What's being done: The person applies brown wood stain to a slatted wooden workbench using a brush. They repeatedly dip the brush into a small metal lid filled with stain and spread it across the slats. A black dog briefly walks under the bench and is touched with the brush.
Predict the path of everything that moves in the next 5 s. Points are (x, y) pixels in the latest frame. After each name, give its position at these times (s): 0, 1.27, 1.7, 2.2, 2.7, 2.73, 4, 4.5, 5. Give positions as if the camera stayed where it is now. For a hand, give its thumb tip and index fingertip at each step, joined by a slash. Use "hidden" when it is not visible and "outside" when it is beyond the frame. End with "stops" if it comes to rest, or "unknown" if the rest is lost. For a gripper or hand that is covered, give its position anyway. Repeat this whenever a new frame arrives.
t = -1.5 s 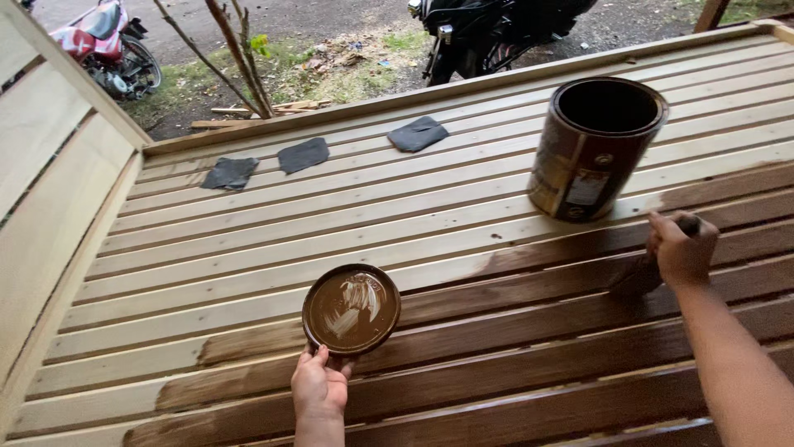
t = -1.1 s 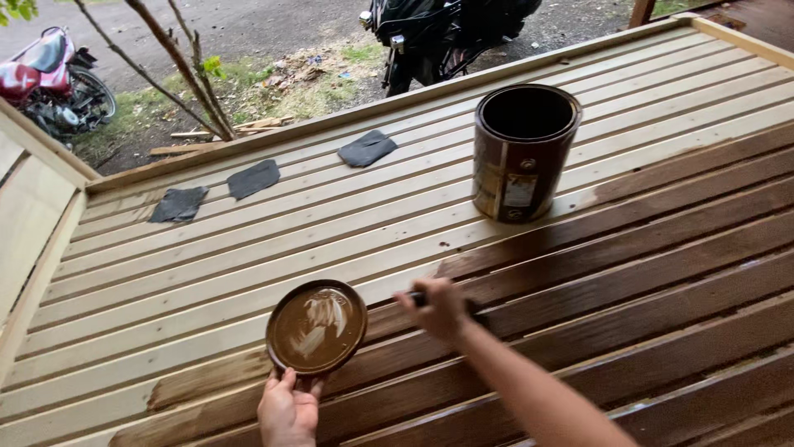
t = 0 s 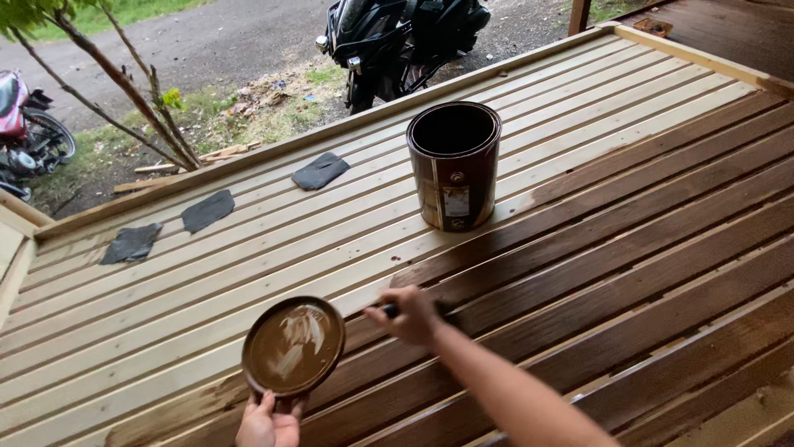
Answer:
round metal can lid with brown stain: (293, 346) (275, 371) (201, 408) (197, 414) (158, 430) (157, 430) (82, 444) outside outside
paintbrush with dark handle: (416, 310) (411, 355) (309, 375) (322, 346) (301, 344) (306, 340) (306, 346) (223, 379) (236, 388)
left hand: (268, 391)/(262, 369) (243, 425)/(241, 408) outside/(160, 445) outside outside outside outside outside outside
right hand: (368, 308)/(380, 315) (361, 345)/(380, 358) (300, 342)/(302, 357) (284, 324)/(302, 337) (296, 301)/(297, 316) (302, 300)/(304, 316) (311, 297)/(315, 323) (185, 366)/(206, 376) (238, 345)/(248, 368)

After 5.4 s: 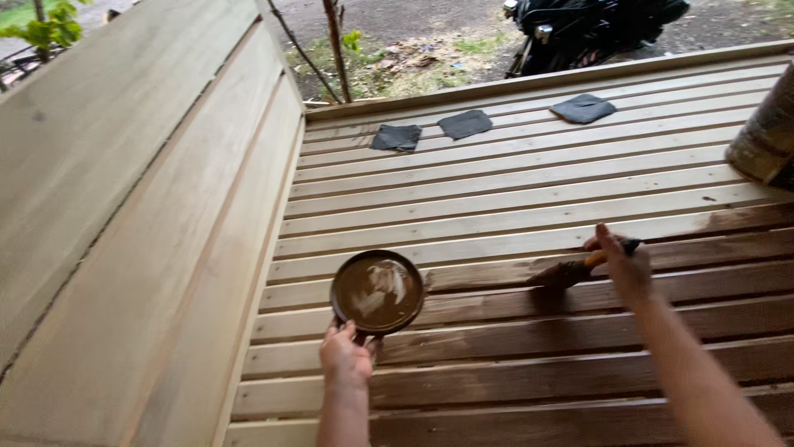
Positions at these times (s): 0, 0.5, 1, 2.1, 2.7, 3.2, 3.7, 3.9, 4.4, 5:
round metal can lid with brown stain: (377, 292) (440, 286) (436, 286) (369, 294) (370, 299) (351, 300) (394, 296) (377, 302) (363, 299) (369, 304)
paintbrush with dark handle: (583, 263) (492, 252) (485, 264) (465, 286) (585, 279) (464, 293) (705, 268) (558, 296) (562, 315) (441, 350)
left hand: (349, 323)/(342, 309) (404, 307)/(402, 291) (401, 304)/(402, 286) (339, 323)/(335, 307) (339, 331)/(338, 320) (322, 335)/(318, 320) (368, 330)/(363, 317) (349, 337)/(344, 324) (332, 332)/(329, 319) (336, 338)/(334, 321)
right hand: (602, 231)/(593, 250) (502, 252)/(499, 248) (492, 274)/(493, 264) (470, 286)/(472, 285) (583, 254)/(590, 261) (466, 289)/(472, 289) (716, 253)/(722, 252) (557, 293)/(556, 299) (567, 316)/(568, 306) (448, 350)/(446, 345)

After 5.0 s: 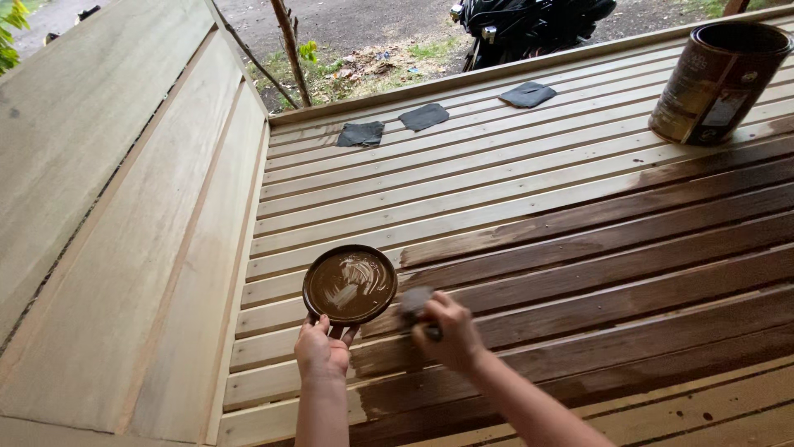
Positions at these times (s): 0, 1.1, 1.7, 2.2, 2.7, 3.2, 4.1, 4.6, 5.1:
round metal can lid with brown stain: (350, 284) (351, 278) (357, 277) (331, 282) (370, 288) (398, 305) (429, 289) (368, 307) (369, 307)
paintbrush with dark handle: (422, 315) (442, 293) (593, 244) (446, 271) (604, 260) (409, 279) (488, 313) (481, 311) (569, 276)
left hand: (321, 318)/(317, 305) (323, 311)/(319, 298) (330, 311)/(326, 302) (306, 316)/(300, 304) (343, 320)/(337, 313) (361, 331)/(358, 314) (407, 308)/(399, 293) (350, 343)/(332, 333) (349, 342)/(334, 327)
right hand: (428, 315)/(426, 311) (447, 287)/(452, 290) (570, 218)/(581, 227) (449, 250)/(454, 262) (588, 233)/(595, 245) (416, 296)/(413, 289) (500, 306)/(501, 307) (476, 295)/(479, 306) (577, 255)/(577, 266)

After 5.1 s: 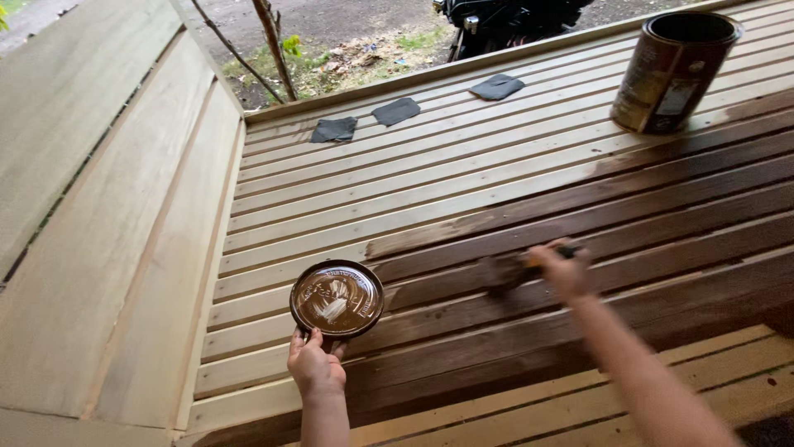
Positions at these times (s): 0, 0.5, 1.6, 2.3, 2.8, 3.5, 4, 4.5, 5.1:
round metal can lid with brown stain: (336, 299) (332, 314) (314, 313) (310, 302) (275, 310) (314, 289) (288, 295) (302, 286) (280, 293)
paintbrush with dark handle: (527, 264) (496, 280) (463, 307) (567, 268) (351, 337) (558, 248) (411, 263) (578, 218) (414, 264)
left hand: (315, 333)/(303, 319) (308, 352)/(298, 339) (288, 347)/(279, 335) (283, 335)/(277, 320) (249, 348)/(241, 335) (289, 322)/(280, 310) (266, 328)/(255, 319) (280, 322)/(270, 311) (257, 330)/(245, 319)
right hand: (534, 244)/(536, 255) (476, 263)/(481, 271) (457, 315)/(451, 305) (559, 271)/(560, 266) (344, 341)/(345, 338) (559, 249)/(549, 239) (417, 259)/(410, 262) (560, 220)/(552, 218) (421, 256)/(414, 252)

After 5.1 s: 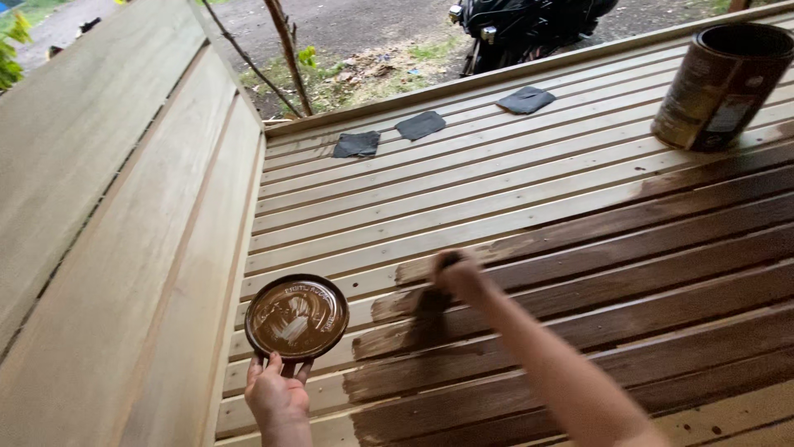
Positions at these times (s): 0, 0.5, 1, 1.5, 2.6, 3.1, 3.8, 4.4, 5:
round metal can lid with brown stain: (296, 318) (329, 306) (281, 328) (304, 319) (342, 325) (317, 333) (376, 330) (348, 336) (322, 355)
paintbrush with dark handle: (438, 288) (610, 245) (372, 298) (552, 264) (653, 288) (408, 340) (676, 311) (500, 349) (524, 328)
left hand: (273, 358)/(260, 345) (305, 345)/(294, 331) (259, 369)/(246, 357) (277, 357)/(268, 344) (311, 362)/(305, 344) (289, 376)/(279, 359) (349, 369)/(337, 356) (321, 379)/(310, 361) (295, 398)/(286, 379)
right hand: (445, 280)/(438, 276) (587, 238)/(582, 239) (377, 301)/(374, 296) (553, 217)/(546, 246) (661, 244)/(653, 270) (412, 315)/(412, 336) (667, 263)/(659, 289) (523, 291)/(514, 320) (480, 319)/(496, 331)

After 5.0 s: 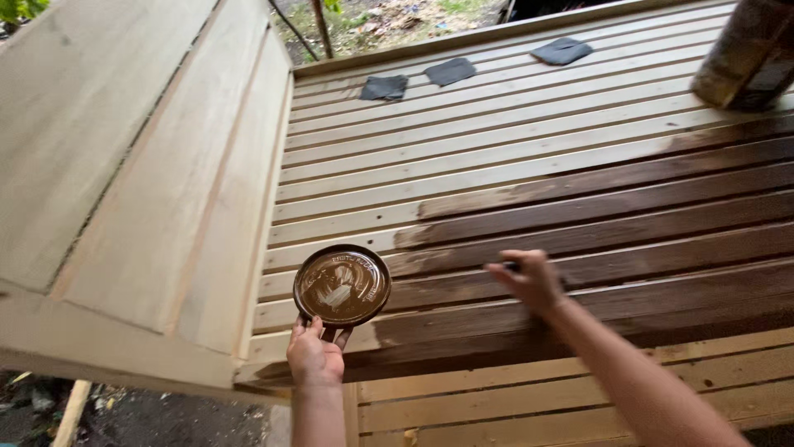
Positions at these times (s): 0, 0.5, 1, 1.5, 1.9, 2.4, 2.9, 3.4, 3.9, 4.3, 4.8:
round metal can lid with brown stain: (341, 286) (307, 290) (318, 287) (304, 289) (321, 281) (394, 262) (424, 250) (487, 237) (471, 244) (457, 239) (453, 230)
paintbrush with dark handle: (533, 276) (419, 285) (522, 282) (390, 268) (542, 239) (395, 233) (461, 254) (624, 189) (651, 185) (631, 188) (639, 199)
left hand: (315, 320)/(307, 304) (276, 327)/(269, 316) (288, 320)/(283, 305) (274, 324)/(269, 310) (294, 313)/(286, 303) (356, 290)/(355, 274) (391, 275)/(391, 259) (457, 263)/(447, 250) (451, 276)/(436, 262) (436, 268)/(424, 255) (430, 261)/(420, 246)
right hand: (492, 265)/(506, 278) (442, 246)/(434, 270) (502, 237)/(505, 251) (407, 231)/(400, 250) (545, 195)/(544, 216) (404, 243)/(396, 237) (467, 277)/(457, 264) (638, 186)/(629, 183) (638, 179)/(653, 177) (647, 171)/(643, 178) (624, 183)/(636, 176)

